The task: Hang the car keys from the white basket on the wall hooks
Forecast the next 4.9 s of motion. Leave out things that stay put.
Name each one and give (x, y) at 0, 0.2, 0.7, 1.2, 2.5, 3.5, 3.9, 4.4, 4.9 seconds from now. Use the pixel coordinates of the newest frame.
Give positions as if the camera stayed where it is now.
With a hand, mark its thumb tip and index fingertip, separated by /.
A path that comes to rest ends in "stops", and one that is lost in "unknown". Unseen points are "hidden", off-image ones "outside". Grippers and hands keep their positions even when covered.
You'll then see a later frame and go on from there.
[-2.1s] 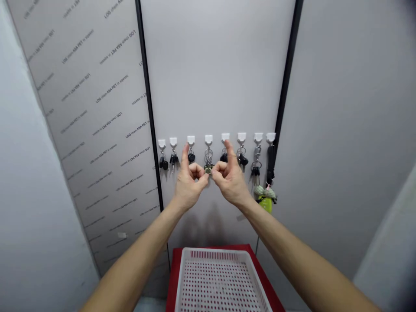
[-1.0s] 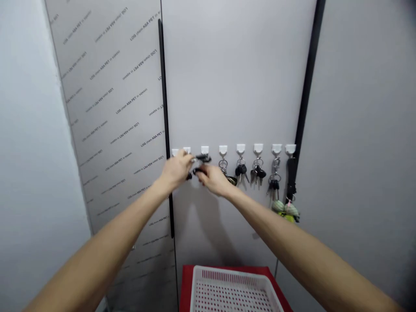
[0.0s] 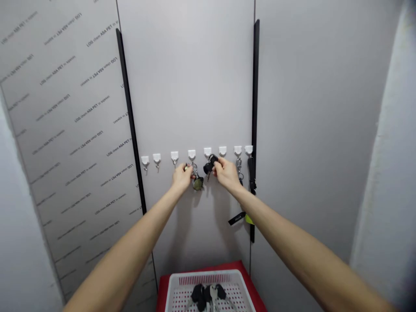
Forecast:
black lanyard keychain with green charms: (251, 195) (251, 195) (251, 195) (251, 195) (251, 200) (216, 294) (218, 287) stops
key bunch with olive-gold ornaments: (196, 178) (191, 167) (201, 253) outside stops
bunch of long black-headed keys: (210, 166) (201, 147) (218, 274) hidden hidden hidden hidden hidden hidden
bunch of black and silver keys: (223, 173) (223, 173) (223, 173) (223, 173) (214, 260) hidden hidden hidden hidden
left hand: (192, 168)/(194, 169) (192, 152)/(193, 153) (201, 226)/(203, 233) (220, 255)/(223, 249) (212, 256)/(211, 260) (195, 304)/(200, 300) (198, 216)/(203, 236) (208, 204)/(217, 232) (212, 305)/(214, 295)
right hand: (215, 162)/(210, 164) (206, 146)/(201, 149) (227, 274)/(223, 281) (240, 177)/(241, 172) (250, 177)/(251, 182) (222, 298)/(216, 296) (230, 207)/(231, 231) (228, 201)/(229, 225) (233, 283)/(227, 278)

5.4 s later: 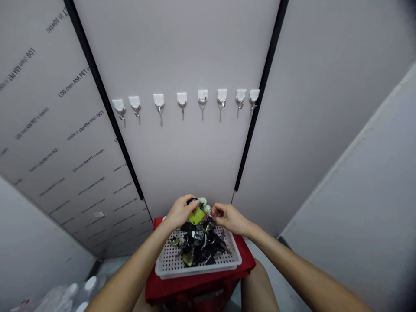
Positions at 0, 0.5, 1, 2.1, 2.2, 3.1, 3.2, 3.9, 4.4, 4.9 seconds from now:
black lanyard keychain with green charms: (198, 213) (205, 217) (205, 220) (244, 163) (249, 155) (253, 150) (253, 154) (248, 151) stops
left hand: (199, 202)/(200, 207) (196, 223)/(198, 225) (189, 229)/(192, 228) (247, 151)/(246, 151) (249, 144)/(245, 143) (256, 137)/(254, 132) (256, 137)/(255, 132) (231, 178)/(231, 171) (195, 239)/(197, 229) (194, 231)/(194, 220)
right hand: (215, 217)/(212, 218) (206, 230)/(199, 227) (207, 231)/(203, 224) (256, 123)/(249, 131) (261, 113)/(254, 121) (263, 107)/(261, 111) (265, 105)/(262, 110) (253, 137)/(249, 135) (204, 233)/(200, 226) (200, 221)/(199, 223)

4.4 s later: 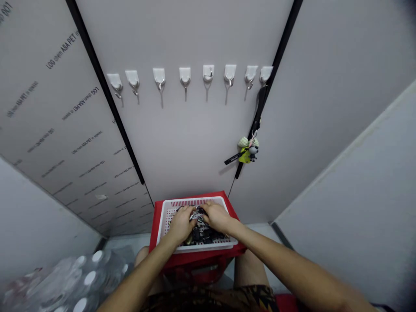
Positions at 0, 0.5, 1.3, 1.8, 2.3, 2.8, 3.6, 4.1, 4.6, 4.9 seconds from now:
keys on silver clip chain: hidden hidden hidden hidden hidden (207, 222) (221, 143) (226, 108) (223, 117) (223, 117)
bunch of long black-headed keys: hidden (195, 209) (225, 161) (244, 98) (246, 102) stops
left hand: (194, 221)/(197, 212) (193, 214)/(194, 205) (223, 157)/(226, 156) (245, 102)/(244, 92) (204, 191)/(207, 187) (201, 225)/(205, 222) (218, 153)/(219, 142) (226, 121)/(228, 110) (199, 202)/(202, 193) (198, 235)/(202, 225)
right hand: (203, 217)/(199, 210) (200, 205)/(199, 207) (230, 150)/(227, 150) (257, 81)/(251, 81) (225, 185)/(217, 183) (210, 215)/(210, 217) (225, 134)/(223, 138) (230, 93)/(230, 98) (210, 204)/(204, 202) (207, 231)/(202, 226)

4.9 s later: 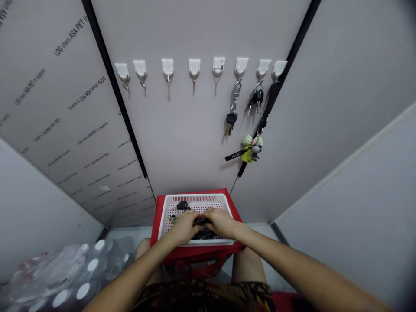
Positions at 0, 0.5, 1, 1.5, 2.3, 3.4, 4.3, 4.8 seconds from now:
bunch of black and silver keys: hidden hidden hidden hidden hidden (193, 219) (188, 178) (187, 103)
pair of black car keys: hidden (207, 195) (205, 189) (206, 173) (215, 86) (214, 101) stops
left hand: (200, 230)/(204, 220) (208, 210)/(211, 202) (208, 199)/(210, 196) (203, 171)/(206, 169) (210, 86)/(210, 81) (185, 216)/(189, 214) (187, 172)/(186, 164) (188, 105)/(187, 97)
right hand: (208, 226)/(204, 221) (206, 189)/(206, 190) (209, 173)/(209, 169) (205, 172)/(205, 166) (223, 69)/(217, 70) (201, 219)/(198, 220) (192, 172)/(192, 176) (193, 81)/(192, 81)

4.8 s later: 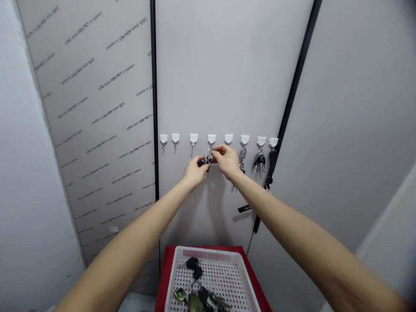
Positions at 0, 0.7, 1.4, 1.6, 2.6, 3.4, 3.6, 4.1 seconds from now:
key bunch with olive-gold ornaments: (195, 301) (195, 301) (195, 301) (195, 301) (195, 301) (195, 301) (195, 301) (205, 297)
black car keys with red emblem: (194, 267) (194, 267) (196, 267) (196, 265) (191, 154) (192, 162) stops
left hand: (208, 166)/(207, 159) (199, 219)/(201, 210) (194, 277)/(199, 259) (196, 278)/(198, 257) (191, 160)/(194, 162) (190, 218)/(194, 217) (198, 270)/(202, 267) (203, 300)/(208, 284)
right hand: (213, 152)/(212, 151) (212, 197)/(207, 191) (201, 265)/(198, 267) (202, 264)/(199, 266) (194, 148)/(192, 148) (198, 199)/(193, 196) (213, 298)/(206, 282) (208, 281)/(208, 294)

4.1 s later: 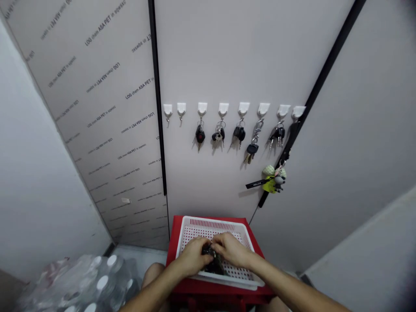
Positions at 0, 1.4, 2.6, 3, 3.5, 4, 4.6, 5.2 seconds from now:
key bunch with olive-gold ornaments: (211, 257) (202, 222) (199, 225) (193, 195) (178, 130) (179, 139) stops
pair of small black keys: hidden (216, 268) (216, 268) (216, 268) (216, 268) (216, 268) (208, 254) (188, 180)
left hand: (210, 259)/(214, 248) (192, 196)/(195, 199) (187, 202)/(188, 201) (195, 186)/(198, 182) (177, 119)/(180, 122) (184, 179)/(186, 176) (211, 267)/(212, 256) (190, 184)/(192, 185)
right hand: (214, 246)/(214, 255) (202, 217)/(201, 226) (199, 217)/(200, 219) (194, 176)/(192, 181) (183, 116)/(181, 112) (196, 193)/(190, 188) (213, 251)/(210, 253) (192, 176)/(196, 173)

